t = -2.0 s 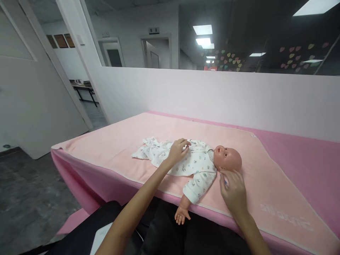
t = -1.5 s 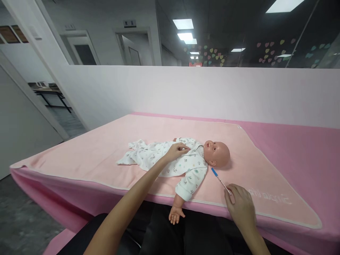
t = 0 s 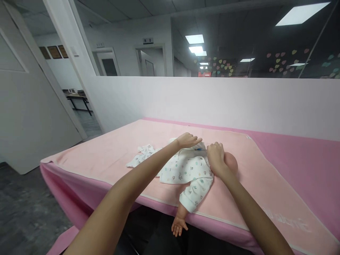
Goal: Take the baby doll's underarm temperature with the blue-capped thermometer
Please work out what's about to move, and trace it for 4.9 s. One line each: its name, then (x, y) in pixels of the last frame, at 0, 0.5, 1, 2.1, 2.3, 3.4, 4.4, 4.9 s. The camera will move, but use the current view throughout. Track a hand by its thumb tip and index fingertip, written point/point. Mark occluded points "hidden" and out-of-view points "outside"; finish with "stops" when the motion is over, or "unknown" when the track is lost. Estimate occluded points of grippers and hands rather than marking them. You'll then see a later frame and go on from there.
left hand: (195, 141)/(197, 141) (199, 145)/(201, 145) (175, 138)/(182, 137) (192, 145)/(188, 151) stops
right hand: (211, 151)/(209, 154) (202, 146)/(202, 147) (209, 147)/(208, 151) (224, 149)/(220, 151) (227, 149)/(221, 154) (227, 153)/(222, 153) (229, 153)/(225, 154) (229, 153)/(226, 152)

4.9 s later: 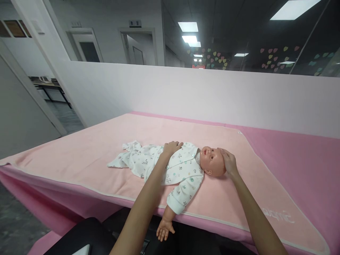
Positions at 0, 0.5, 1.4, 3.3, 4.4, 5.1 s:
blue-capped thermometer: hidden hidden hidden (195, 145) (222, 190) (226, 191)
left hand: (182, 144)/(181, 147) (182, 143)/(180, 147) (180, 143)/(179, 146) (186, 141)/(185, 146) (192, 153)/(193, 153) (189, 149)/(190, 149)
right hand: (221, 150)/(218, 148) (221, 150)/(219, 147) (220, 149)/(216, 150) (195, 141)/(195, 142) (222, 191)/(219, 185) (192, 162)/(187, 158)

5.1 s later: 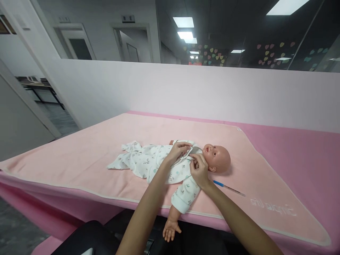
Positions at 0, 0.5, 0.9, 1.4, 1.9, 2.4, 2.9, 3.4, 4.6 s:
left hand: (191, 148)/(192, 147) (194, 155)/(195, 153) (193, 155)/(195, 153) (191, 153)/(193, 154) (191, 152)/(192, 150) (177, 165)/(177, 159) (172, 153)/(177, 150) (179, 156)/(183, 156) (176, 159)/(179, 158)
right hand: (194, 161)/(189, 156) (195, 157)/(192, 152) (195, 156)/(192, 153) (196, 155)/(192, 154) (193, 156)/(190, 151) (186, 159)/(181, 159) (184, 157)/(182, 156) stops

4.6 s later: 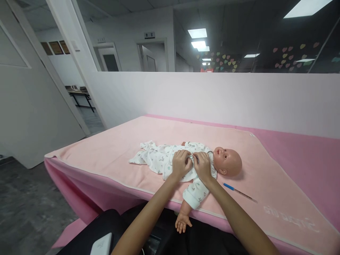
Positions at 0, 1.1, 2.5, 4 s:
left hand: (188, 159)/(190, 157) (180, 161)/(183, 157) (178, 162)/(182, 155) (181, 160)/(184, 160)
right hand: (194, 156)/(192, 158) (198, 156)/(195, 155) (184, 158)/(181, 159) (187, 158)/(184, 159)

